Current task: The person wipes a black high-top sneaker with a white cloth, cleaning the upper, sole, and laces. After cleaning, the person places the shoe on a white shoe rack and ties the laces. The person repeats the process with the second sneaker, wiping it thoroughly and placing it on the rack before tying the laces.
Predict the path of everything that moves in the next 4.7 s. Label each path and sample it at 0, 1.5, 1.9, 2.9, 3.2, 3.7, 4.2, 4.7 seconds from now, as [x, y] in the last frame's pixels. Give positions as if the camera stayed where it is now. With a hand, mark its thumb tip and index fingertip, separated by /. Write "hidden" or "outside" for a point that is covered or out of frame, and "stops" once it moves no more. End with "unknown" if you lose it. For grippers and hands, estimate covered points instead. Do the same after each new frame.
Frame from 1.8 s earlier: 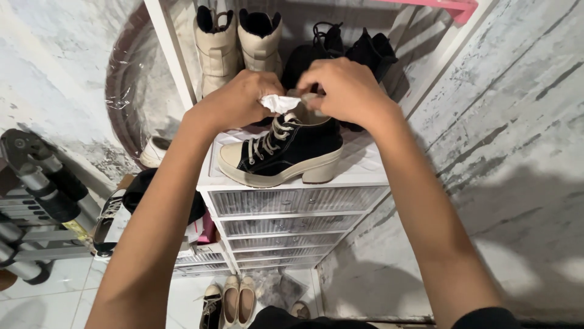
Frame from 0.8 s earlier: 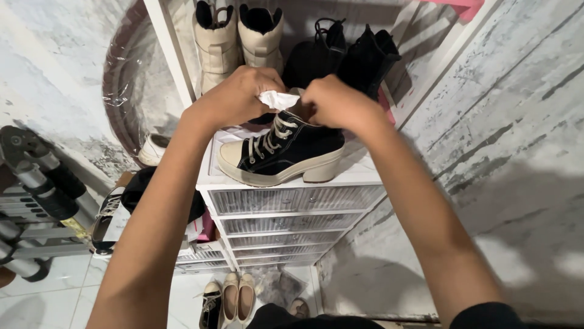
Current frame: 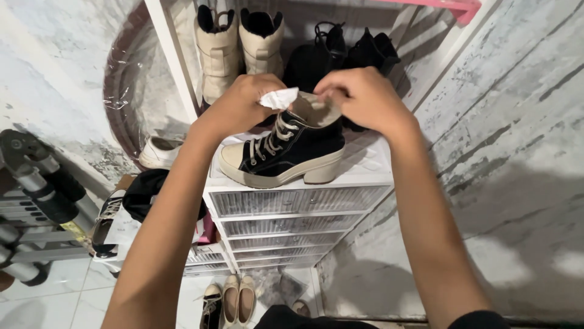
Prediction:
black high-top sneaker with cream heel: [287, 149] [289, 170] [273, 150] outside outside outside outside hidden
white wiping cloth: [279, 98] [259, 203] [214, 208] outside outside outside [203, 146] [209, 286]
left hand: [284, 111]/[288, 102] [299, 222]/[259, 166] [279, 233]/[232, 143] outside outside outside [228, 141]/[215, 116] [226, 280]/[230, 261]
right hand: [330, 93]/[312, 95] [296, 232]/[300, 177] [267, 232]/[291, 157] outside outside outside [261, 153]/[271, 156] [272, 273]/[270, 259]

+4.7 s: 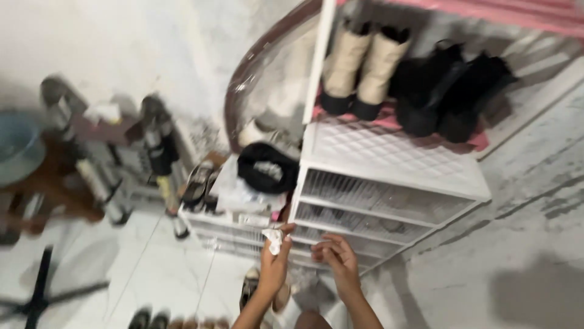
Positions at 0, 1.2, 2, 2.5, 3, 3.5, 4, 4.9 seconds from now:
black high-top sneaker with cream heel: [249, 288] [249, 288] [249, 288] [298, 260] [303, 282] [321, 318] [324, 306] [343, 230]
white wiping cloth: [273, 240] outside outside [266, 299] [273, 287] [304, 302] [307, 271] [284, 225]
left hand: [288, 239]/[292, 227] outside [238, 320]/[256, 314] [277, 293]/[291, 290] [285, 282]/[290, 294] [325, 318]/[328, 293] [333, 278]/[331, 278] [287, 240]/[293, 235]
right hand: [325, 248]/[323, 238] outside [272, 312]/[272, 309] [294, 323]/[283, 290] [305, 298]/[301, 302] outside [363, 308]/[374, 282] [344, 259]/[372, 252]

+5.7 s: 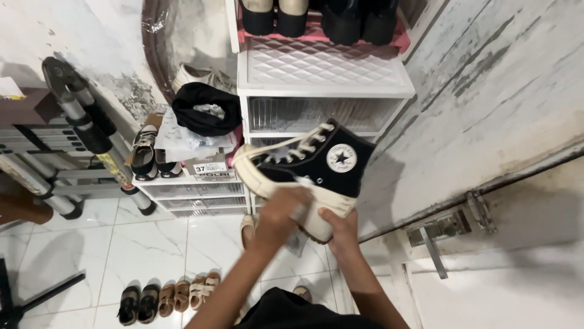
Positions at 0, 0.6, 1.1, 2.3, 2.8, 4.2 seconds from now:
black high-top sneaker with cream heel: [312, 175] [326, 181] [317, 184] [276, 209] [286, 210] [269, 213]
white wiping cloth: [304, 190] [263, 176] [294, 202] [264, 241] [262, 229] [258, 211]
left hand: [305, 198]/[308, 204] [265, 184]/[274, 190] [302, 212]/[307, 214] [273, 231]/[278, 233] [278, 229]/[272, 222] [257, 219]/[268, 211]
right hand: [316, 207]/[332, 191] [342, 210]/[355, 192] [333, 216]/[345, 193] [284, 230]/[301, 215] [293, 230]/[306, 209] [273, 264]/[289, 218]

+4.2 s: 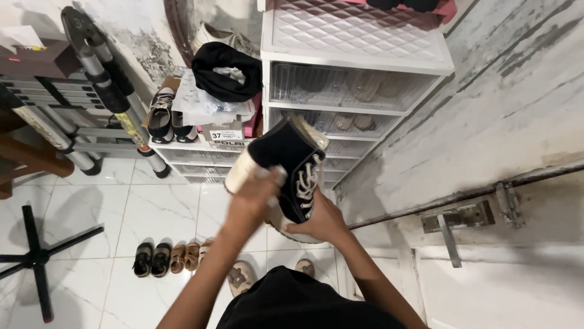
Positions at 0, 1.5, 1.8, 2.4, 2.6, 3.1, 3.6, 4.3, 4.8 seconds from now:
black high-top sneaker with cream heel: [287, 174] [317, 173] [318, 167] [311, 163] [315, 170] [301, 172] [310, 167] [330, 171] [338, 157]
white wiping cloth: [272, 175] [251, 152] [304, 200] [304, 214] [268, 181] [265, 190] [214, 179] [267, 189] [309, 222]
left hand: [271, 184]/[283, 176] [252, 160]/[256, 156] [299, 206]/[299, 213] [311, 216]/[308, 225] [284, 173]/[281, 181] [274, 191]/[272, 194] [228, 170]/[233, 171] [282, 183]/[287, 184] [305, 215]/[317, 208]
right hand: [284, 230]/[302, 186] [307, 222]/[318, 190] [310, 217]/[318, 187] [302, 221]/[323, 186] [305, 225]/[326, 187] [291, 225]/[324, 176] [297, 218]/[325, 180] [323, 188]/[320, 173] [315, 183]/[346, 167]

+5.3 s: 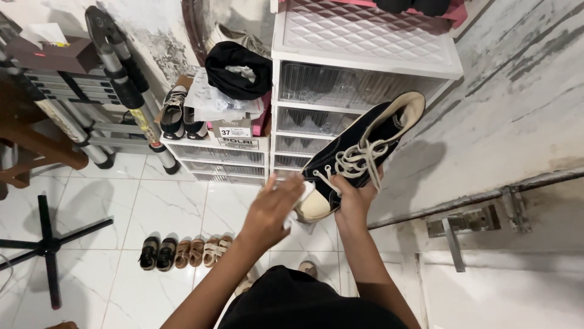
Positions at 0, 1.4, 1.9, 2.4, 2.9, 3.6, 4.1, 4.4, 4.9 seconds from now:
black high-top sneaker with cream heel: [354, 160] [331, 169] [298, 182] [301, 197] [310, 189] [310, 185] [319, 190] [316, 192] [321, 188]
white wiping cloth: [298, 201] [290, 177] [288, 177] [284, 191] [270, 210] [272, 222] [273, 233] [271, 237] [267, 235]
left hand: [296, 203]/[305, 188] [316, 193]/[292, 148] [291, 156]/[294, 158] [298, 167]/[303, 172] [257, 231]/[276, 212] [276, 264]/[293, 250] [269, 249]/[281, 233] [267, 243]/[277, 230] [271, 233]/[273, 227]
right hand: [330, 177]/[375, 159] [310, 187]/[346, 159] [326, 207]/[323, 196] [322, 170]/[341, 155] [342, 145]/[346, 155] [346, 139]/[349, 145] [357, 137]/[361, 146] [359, 143]/[361, 150] [367, 140]/[368, 151]

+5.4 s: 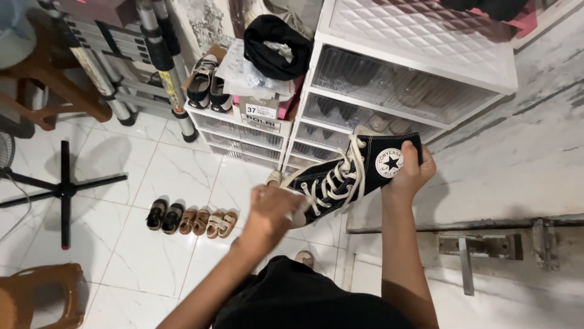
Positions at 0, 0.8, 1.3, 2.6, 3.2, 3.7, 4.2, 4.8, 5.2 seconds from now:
black high-top sneaker with cream heel: [345, 180] [336, 178] [334, 170] [319, 166] [319, 146] [344, 140] [340, 142] [339, 150] [331, 171]
white wiping cloth: [297, 203] [290, 199] [280, 182] [295, 179] [282, 152] [288, 162] [310, 166] hidden hidden
left hand: [297, 202]/[299, 218] [286, 215]/[298, 210] [274, 192]/[283, 189] [313, 162]/[306, 167] [295, 128]/[292, 117] [290, 181]/[302, 177] [309, 190]/[319, 186] [320, 163]/[314, 156] [327, 176]/[320, 176]
right hand: [402, 140]/[401, 153] [390, 136]/[390, 150] [388, 132]/[388, 142] [353, 159]/[377, 124] [336, 180]/[383, 124] [359, 175]/[405, 134] [352, 166]/[390, 145] [340, 191]/[399, 157] [329, 204]/[379, 164]

